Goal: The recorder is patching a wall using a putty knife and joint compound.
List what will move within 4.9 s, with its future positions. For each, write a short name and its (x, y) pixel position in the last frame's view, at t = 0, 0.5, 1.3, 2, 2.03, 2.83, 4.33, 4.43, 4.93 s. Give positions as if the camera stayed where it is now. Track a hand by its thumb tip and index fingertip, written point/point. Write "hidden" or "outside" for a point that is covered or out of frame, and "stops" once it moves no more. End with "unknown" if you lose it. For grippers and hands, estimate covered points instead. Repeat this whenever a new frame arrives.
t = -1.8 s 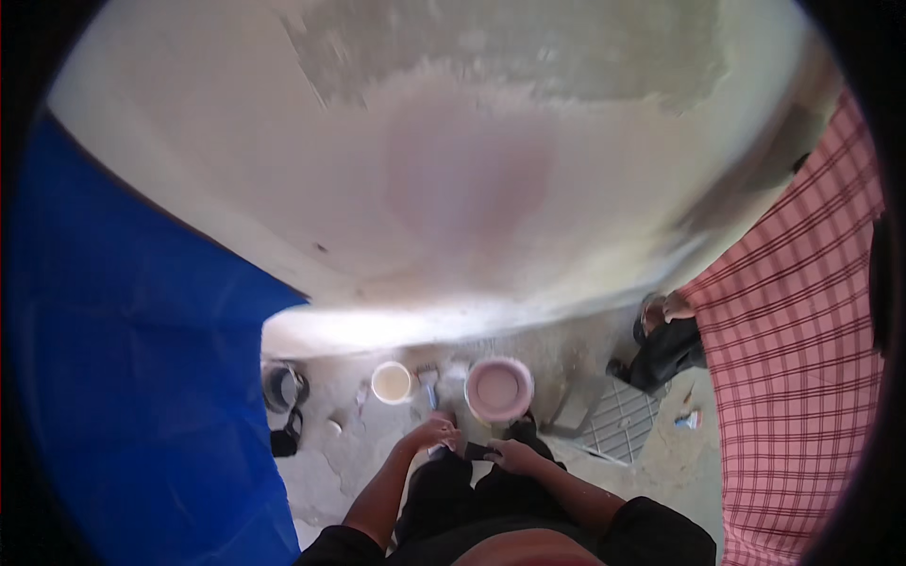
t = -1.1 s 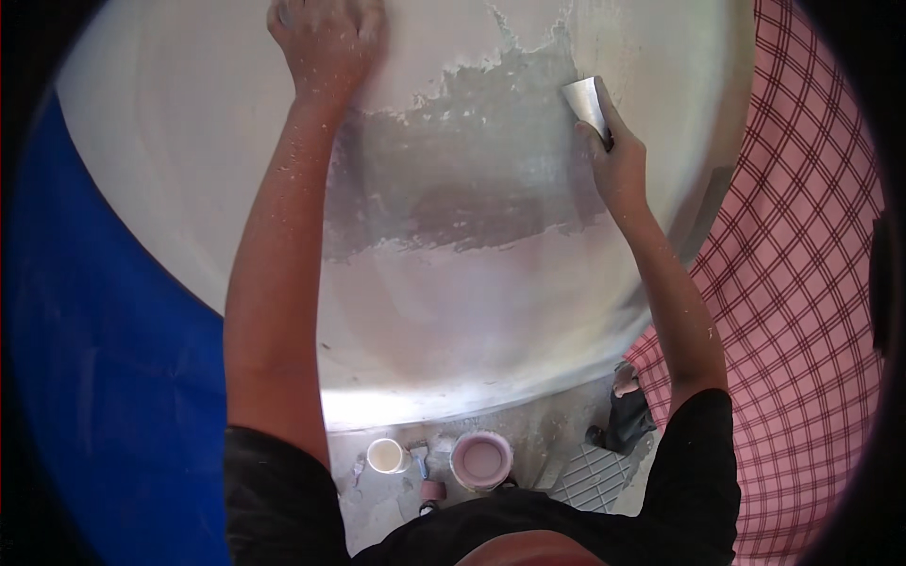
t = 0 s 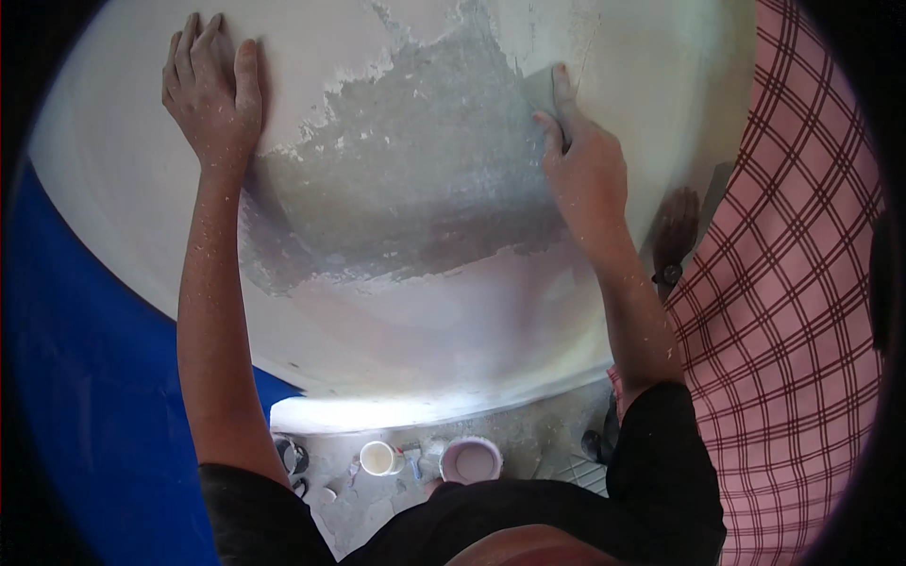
metal putty knife with wooden handle: (556, 119) (563, 110) (567, 93) (530, 93) (527, 88) (522, 80) (514, 70) (514, 74) (499, 77)
right hand: (544, 115)/(557, 70) (551, 103)/(568, 57) (563, 102)/(573, 63) (521, 94)/(538, 60) (519, 94)/(536, 60) (515, 90)/(533, 52) (510, 80)/(524, 44) (506, 83)/(522, 47) (495, 84)/(514, 50)

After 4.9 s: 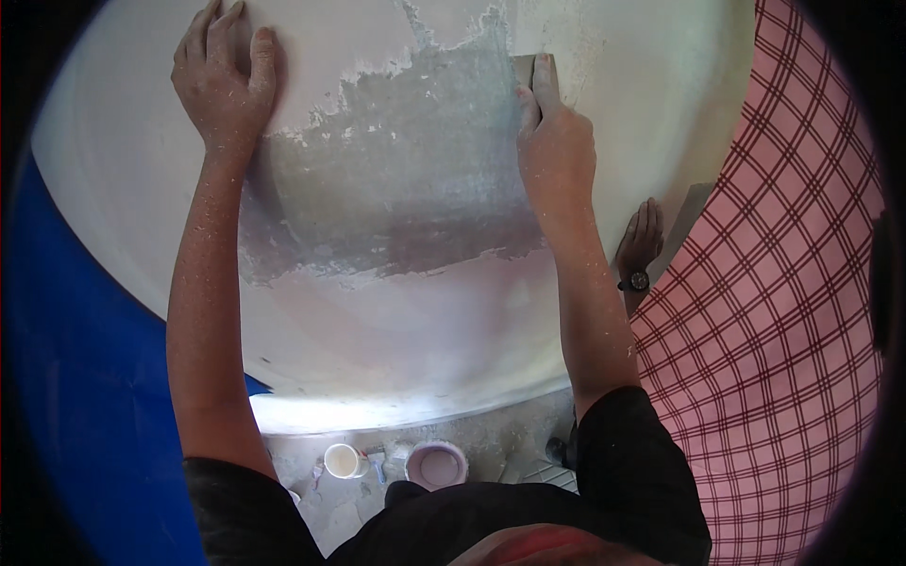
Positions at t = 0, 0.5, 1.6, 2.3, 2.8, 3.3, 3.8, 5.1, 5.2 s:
metal putty knife with wooden handle: (529, 88) (536, 85) (499, 430) (428, 395) (388, 462) (369, 453) (299, 311) (281, 202) (279, 198)
left hand: (270, 25)/outside (262, 30)/(240, 2) (295, 229)/(265, 190) (336, 350)/(312, 317) (368, 442)/(383, 449) (363, 447)/(376, 449) (293, 294)/(308, 301) (279, 155)/(298, 174) (275, 153)/(297, 174)
right hand: (527, 93)/(545, 67) (532, 88)/(549, 61) (486, 433)/(489, 409) (426, 408)/(423, 367) (391, 475)/(384, 434) (368, 465)/(372, 446) (414, 280)/(411, 247) (448, 74)/(483, 14) (447, 74)/(484, 14)

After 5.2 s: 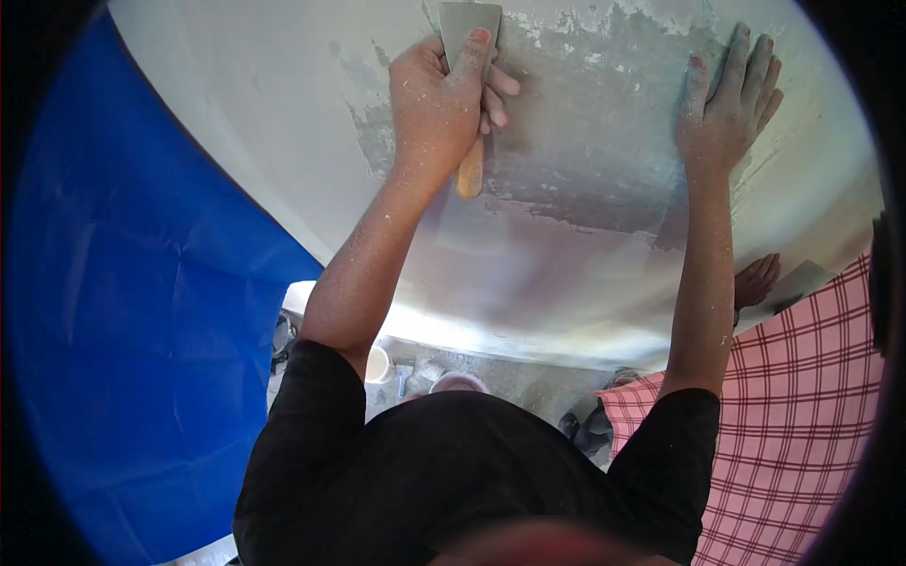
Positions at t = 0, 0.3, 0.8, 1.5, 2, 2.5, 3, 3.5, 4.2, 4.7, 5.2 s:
metal putty knife with wooden handle: (470, 85) (475, 99) (487, 90) (507, 243) (516, 290) (455, 255) (441, 264) (421, 221) (408, 208) (392, 270) (359, 232)
left hand: (487, 36)/(498, 68) (490, 41)/(499, 72) (503, 41)/(513, 75) (504, 213)/(505, 220) (519, 276)/(513, 243) (401, 217)/(379, 175) unknown
right hand: (691, 54)/(740, 25) (692, 59)/(738, 29) (679, 115)/(725, 87) (546, 352)/(567, 337) (528, 309)/(497, 318) (447, 275)/(439, 263) (436, 267)/(434, 279) (413, 224)/(423, 234) (402, 211)/(413, 222) (394, 274)/(396, 273) (509, 310)/(508, 304)

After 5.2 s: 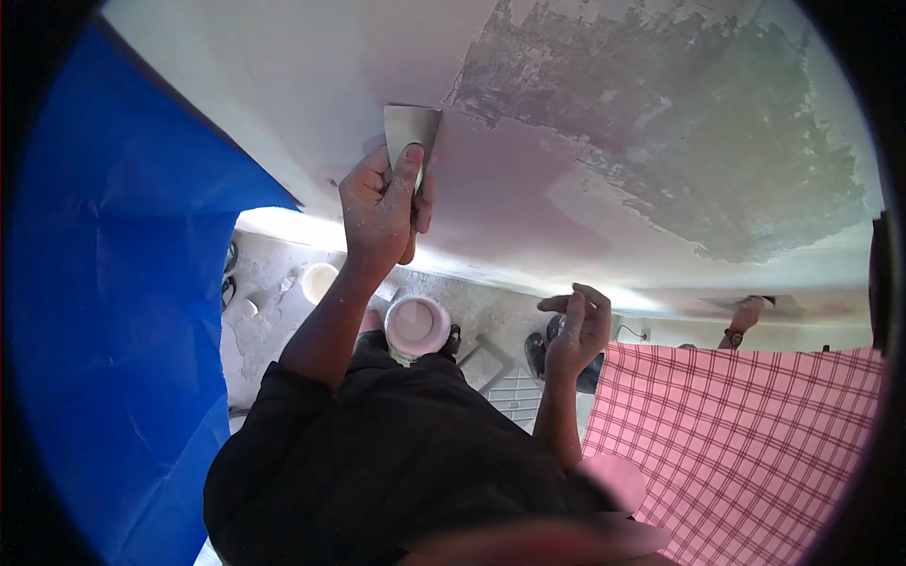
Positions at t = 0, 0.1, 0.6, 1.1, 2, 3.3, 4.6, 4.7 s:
metal putty knife with wooden handle: (411, 173) (411, 172) (407, 166) (406, 157) (432, 159) (439, 158) (436, 171) (437, 172)
left hand: (417, 148)/(430, 168) (414, 149)/(428, 169) (410, 148)/(423, 171) (411, 143)/(425, 165) (439, 140)/(450, 167) (448, 139)/(458, 166) (442, 142)/(450, 174) (441, 142)/(452, 174)
right hand: (577, 296)/(575, 288) (594, 298)/(594, 289) (640, 207)/(695, 209) (624, 205)/(684, 205) (620, 201)/(681, 200) (618, 198)/(677, 198) unknown

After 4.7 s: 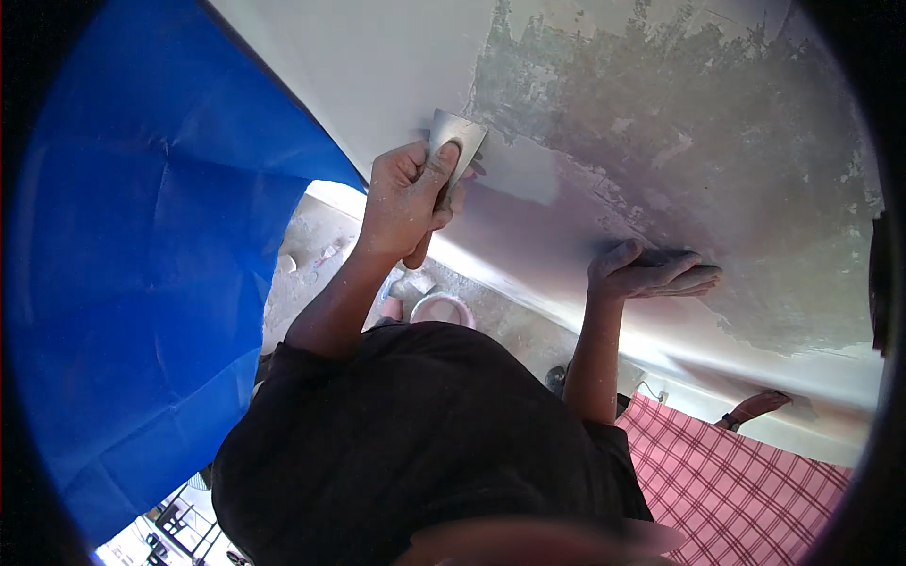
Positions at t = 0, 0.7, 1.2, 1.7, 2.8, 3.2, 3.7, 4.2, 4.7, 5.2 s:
metal putty knife with wooden handle: (446, 173) (459, 149) (570, 324) (693, 364) (726, 359) (711, 358) (713, 360) (750, 360) (740, 357) (714, 352)
left hand: (453, 144)/(462, 177) (478, 125)/(491, 152) (584, 314)/(592, 299) (653, 282)/(682, 231) (623, 280)/(624, 219) (612, 283)/(627, 227) (634, 287)/(679, 252) (630, 290)/(677, 251) (625, 284)/(665, 241) (622, 283)/(666, 239)

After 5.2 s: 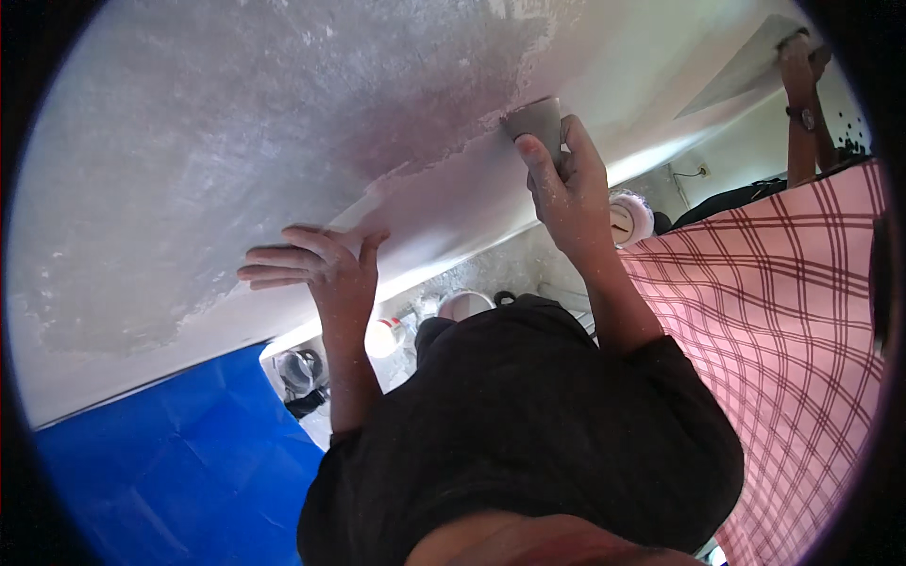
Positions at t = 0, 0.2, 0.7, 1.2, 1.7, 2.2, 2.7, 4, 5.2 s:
metal putty knife with wooden handle: (546, 153) (547, 159) (534, 164) (522, 160) (517, 161) (514, 167) (489, 192) (271, 353) (240, 325)
left hand: (386, 233)/(277, 236) (385, 231)/(278, 233) (385, 228)/(280, 223) (355, 260)/(294, 241) (280, 277)/(199, 292) (300, 291)/(234, 283) (336, 302)/(276, 281) (249, 343)/(264, 325) (213, 319)/(234, 318)
right hand: (520, 145)/(536, 150) (521, 147)/(534, 153) (508, 140)/(513, 144) (496, 140)/(502, 120) (488, 131)/(500, 113) (490, 134)/(501, 131) (464, 168)/(483, 175) (259, 348)/(266, 348) (252, 332)/(256, 327)

